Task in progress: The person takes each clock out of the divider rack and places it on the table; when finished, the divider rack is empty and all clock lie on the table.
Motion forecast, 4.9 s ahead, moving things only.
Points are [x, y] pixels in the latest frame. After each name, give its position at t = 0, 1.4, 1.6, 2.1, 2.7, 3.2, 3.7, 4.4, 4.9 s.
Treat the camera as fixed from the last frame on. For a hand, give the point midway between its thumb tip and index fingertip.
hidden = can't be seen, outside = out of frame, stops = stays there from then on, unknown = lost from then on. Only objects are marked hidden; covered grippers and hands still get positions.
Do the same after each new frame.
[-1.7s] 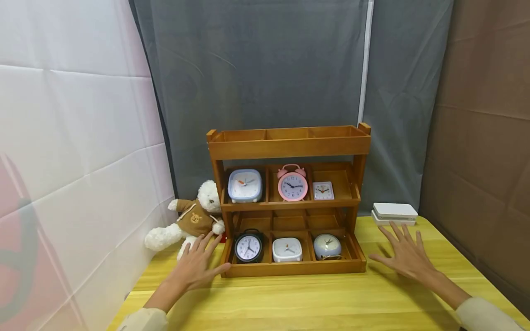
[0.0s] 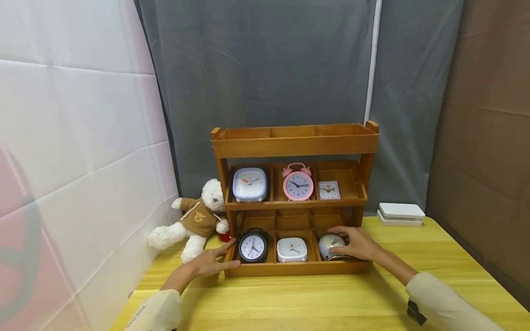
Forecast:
round silver alarm clock: [332, 246] [338, 236] [345, 236] [377, 235] [379, 230] [375, 230] stops
right hand: [317, 241] [319, 234] [327, 234] [357, 231] [361, 226] [356, 226] [357, 226] [359, 222] [351, 230]

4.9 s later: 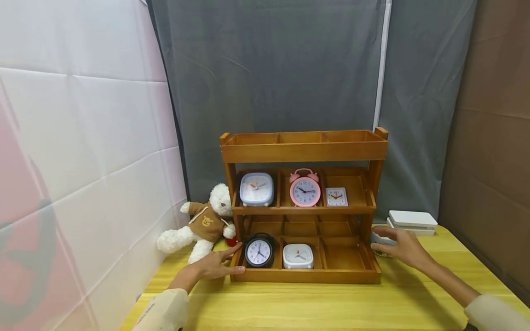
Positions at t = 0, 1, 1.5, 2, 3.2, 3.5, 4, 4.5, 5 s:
white rounded-square alarm clock: [298, 257] [298, 257] [298, 257] [298, 255] [304, 248] [317, 247] [354, 250] [388, 251] [413, 257]
right hand: [359, 237] [309, 246] [289, 250] [283, 256] [290, 248] [302, 249] [338, 251] [371, 253] [397, 256]

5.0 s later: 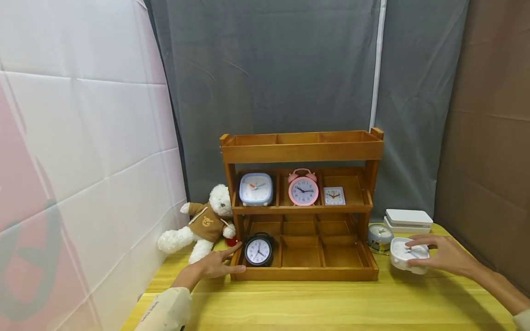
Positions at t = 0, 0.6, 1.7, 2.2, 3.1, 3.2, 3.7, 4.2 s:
white rounded-square alarm clock: [409, 254] [416, 246] [410, 238] stops
right hand: [394, 253] [401, 245] [392, 236] [378, 238] [342, 246] [334, 246] [302, 242] [271, 243]

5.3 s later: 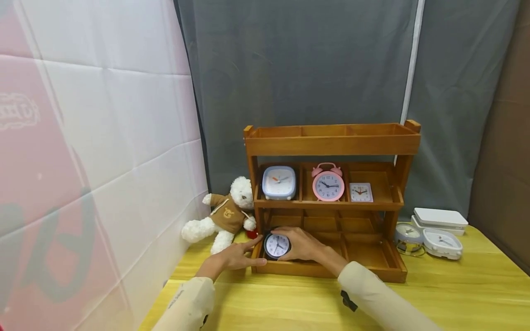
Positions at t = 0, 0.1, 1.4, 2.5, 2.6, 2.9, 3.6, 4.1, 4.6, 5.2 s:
round black alarm clock: [277, 245] [278, 243] [314, 243] [399, 244] [403, 245] [421, 250] [425, 270] stops
right hand: [263, 245] [263, 244] [298, 248] [381, 249] [384, 249] [402, 254] [406, 271] [402, 268] [398, 249] [389, 211]

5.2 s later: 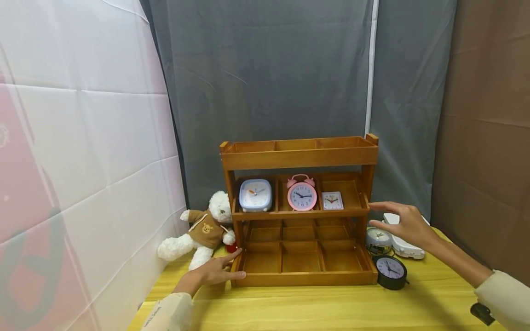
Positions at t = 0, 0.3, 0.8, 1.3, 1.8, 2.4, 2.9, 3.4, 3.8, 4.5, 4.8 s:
small square white clock: [332, 200] [332, 200] [332, 200] [332, 200] [333, 198] [346, 198] [383, 212] [406, 242] [418, 256] [413, 263] [412, 263]
right hand: [358, 215] [345, 204] [327, 196] [322, 197] [324, 194] [338, 194] [377, 210] [400, 240] [410, 253] [408, 261] [408, 259]

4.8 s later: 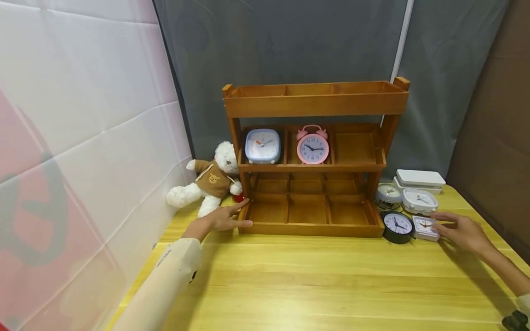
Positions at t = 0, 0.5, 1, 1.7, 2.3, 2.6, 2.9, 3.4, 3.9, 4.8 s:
pink twin-bell alarm clock: [313, 148] [313, 148] [313, 148] [313, 148] [311, 148] [312, 148] [311, 149] [314, 145] [322, 148] [376, 183]
right hand: [418, 221] [411, 197] [373, 167] [329, 145] [304, 141] [304, 142] [306, 145] [310, 141] [320, 144] [372, 173]

